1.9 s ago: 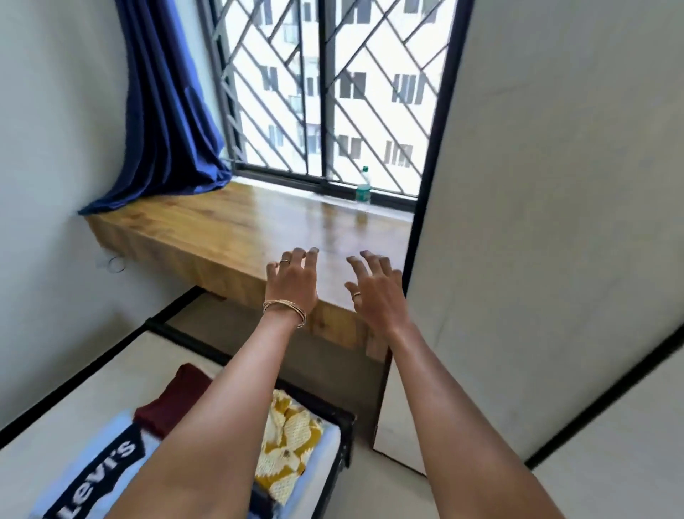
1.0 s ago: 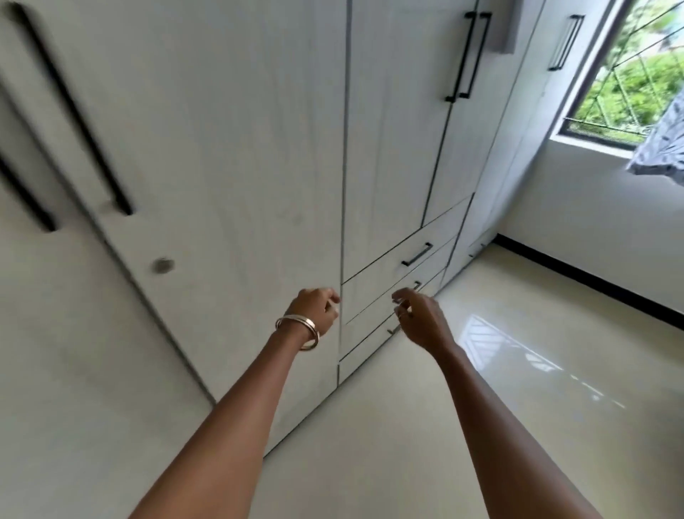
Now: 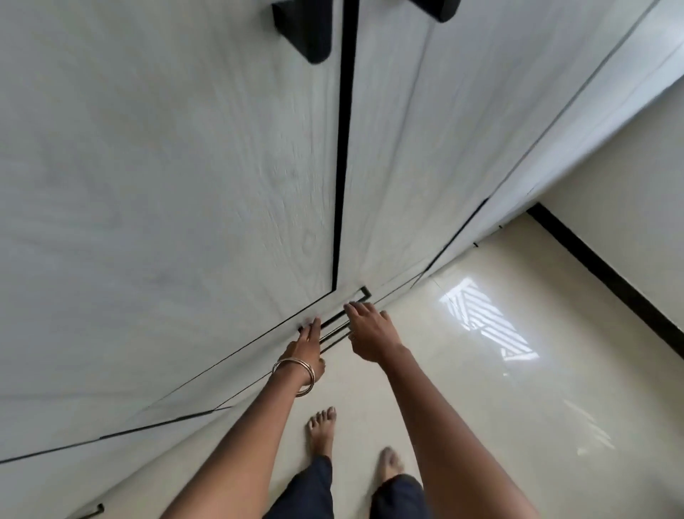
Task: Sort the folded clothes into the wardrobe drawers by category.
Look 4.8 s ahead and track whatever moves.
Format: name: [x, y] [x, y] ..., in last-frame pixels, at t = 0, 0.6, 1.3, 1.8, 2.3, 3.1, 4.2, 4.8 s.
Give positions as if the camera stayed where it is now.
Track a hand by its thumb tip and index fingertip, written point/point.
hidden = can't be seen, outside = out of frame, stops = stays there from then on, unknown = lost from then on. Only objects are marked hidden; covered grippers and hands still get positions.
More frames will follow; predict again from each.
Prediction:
wide grey wardrobe drawer with black handle: [331, 309] [334, 322] [393, 389] [386, 427] stops
left hand: [320, 359]/[314, 316] [347, 388]/[335, 362] [407, 482]/[406, 474] outside outside unknown
right hand: [354, 329]/[348, 300] [380, 367]/[367, 345] [474, 416]/[478, 422] [437, 455]/[434, 469] outside outside outside outside

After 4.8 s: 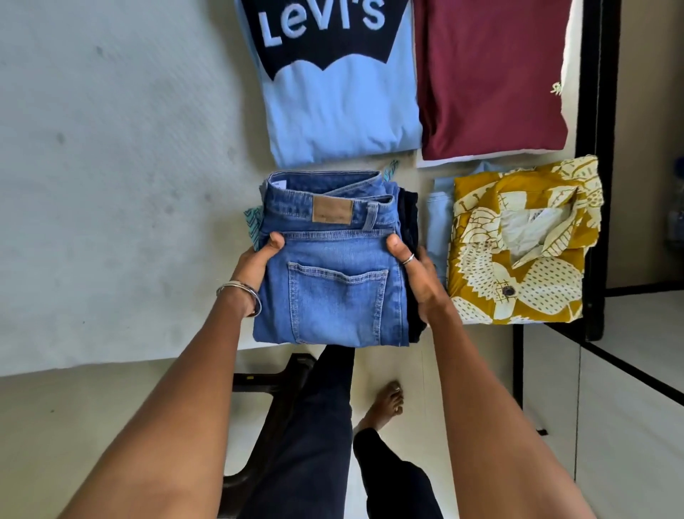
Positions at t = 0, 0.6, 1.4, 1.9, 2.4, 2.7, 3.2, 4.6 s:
stack of folded trousers topped by blue jeans: [335, 260] [474, 446] outside outside outside outside outside outside
left hand: [288, 229]/[292, 245] [435, 424]/[385, 366] outside outside outside outside outside outside
right hand: [385, 239]/[394, 238] [610, 487]/[537, 412] outside outside outside outside outside outside

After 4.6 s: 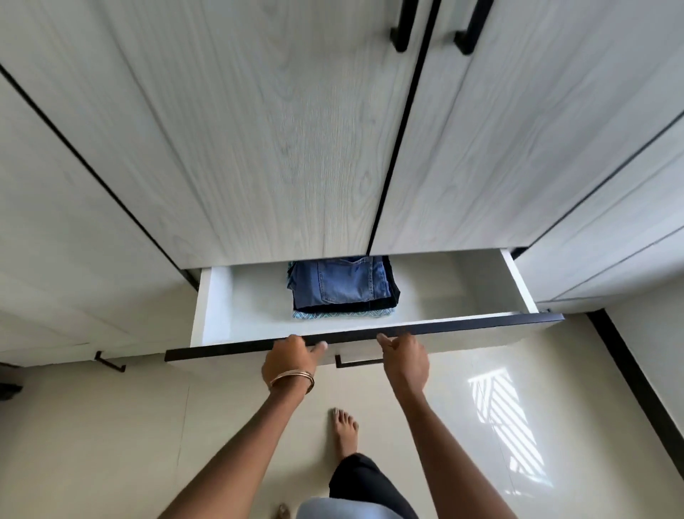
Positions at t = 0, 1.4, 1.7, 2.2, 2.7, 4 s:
wide grey wardrobe drawer with black handle: [361, 316] [357, 268] stops
wide grey wardrobe drawer with black handle: hidden [348, 300] [352, 304] [360, 347] [358, 370] hidden
left hand: [322, 345]/[302, 356] [334, 333]/[337, 307] [338, 353]/[341, 336] [312, 425]/[318, 396] [305, 454]/[306, 441] outside
right hand: [381, 338]/[389, 356] [352, 333]/[357, 309] [352, 355]/[362, 334] [362, 419]/[362, 389] [349, 450]/[348, 446] outside

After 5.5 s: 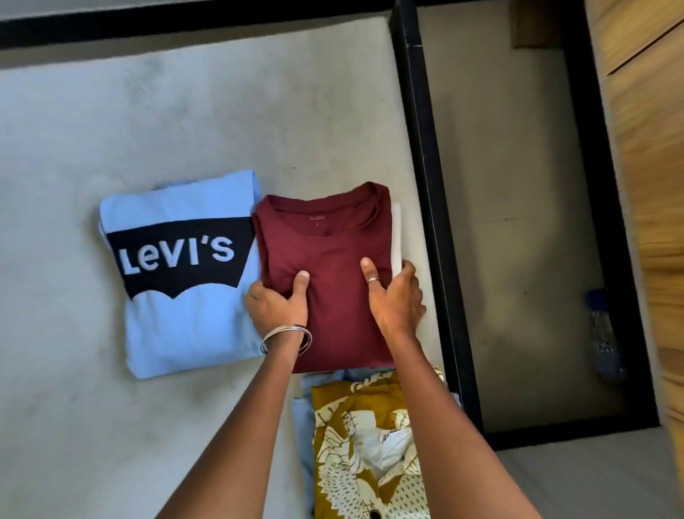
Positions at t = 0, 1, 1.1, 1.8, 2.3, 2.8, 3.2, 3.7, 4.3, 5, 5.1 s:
folded maroon and white T-shirt stack: [329, 276] [355, 298] [354, 309] hidden hidden hidden hidden outside outside outside outside
left hand: [304, 273]/[268, 286] [322, 272]/[314, 270] [315, 272]/[305, 267] unknown
right hand: [364, 260]/[401, 264] [389, 276]/[397, 270] [394, 283]/[400, 273] unknown

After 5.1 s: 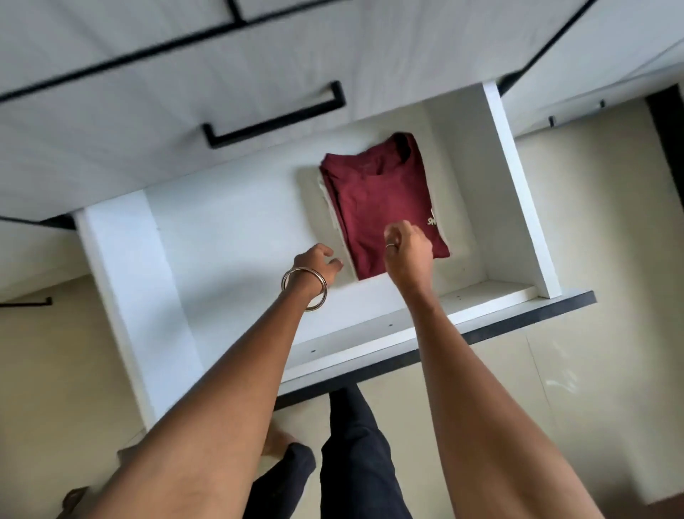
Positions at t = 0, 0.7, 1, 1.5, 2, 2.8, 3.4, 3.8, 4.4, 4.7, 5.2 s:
left hand: [340, 260]/[331, 256] outside outside outside outside outside outside outside unknown
right hand: [399, 244]/[389, 237] outside outside outside outside outside outside outside unknown

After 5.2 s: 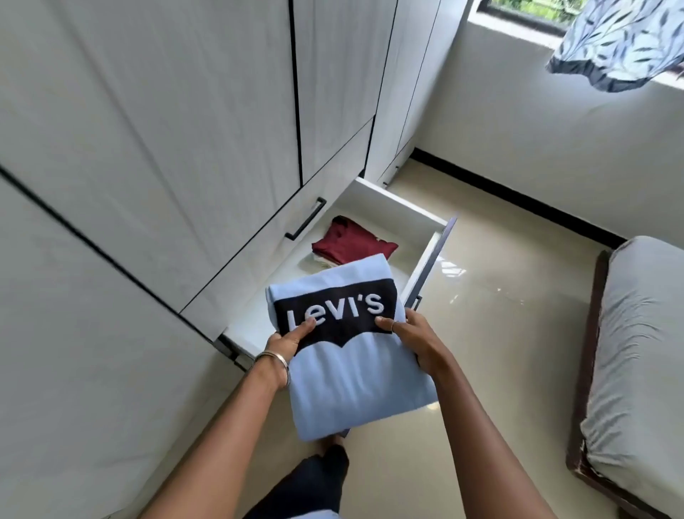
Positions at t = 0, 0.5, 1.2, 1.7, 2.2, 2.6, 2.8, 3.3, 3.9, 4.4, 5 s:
wide grey wardrobe drawer with black handle: [358, 273] [358, 273] [358, 273] [358, 273] [361, 266] [347, 261] [331, 254] [307, 255] stops
wide grey wardrobe drawer with black handle: hidden hidden hidden hidden hidden hidden hidden [316, 268] [306, 284] [334, 288] [345, 291]
folded light blue Levi's top: [347, 342] [334, 269] [317, 279] [321, 272] [321, 272] [321, 272] [321, 272] hidden hidden hidden hidden
left hand: [318, 321]/[311, 328] [305, 286]/[301, 301] [307, 315]/[295, 315] [335, 318]/[313, 314] [392, 348]/[374, 325] [351, 315]/[351, 335] [329, 307]/[329, 300] [305, 302]/[294, 286] [316, 305]/[305, 293] [348, 313]/[346, 311] [354, 348]/[349, 347]
right hand: [377, 322]/[376, 316] [350, 271]/[349, 259] [334, 290]/[336, 280] [366, 278]/[367, 275] [399, 295]/[424, 291] [374, 279]/[373, 276] [356, 263]/[346, 257] [338, 251]/[327, 249] [321, 293]/[313, 282] [365, 308]/[365, 308] [365, 327]/[359, 327]

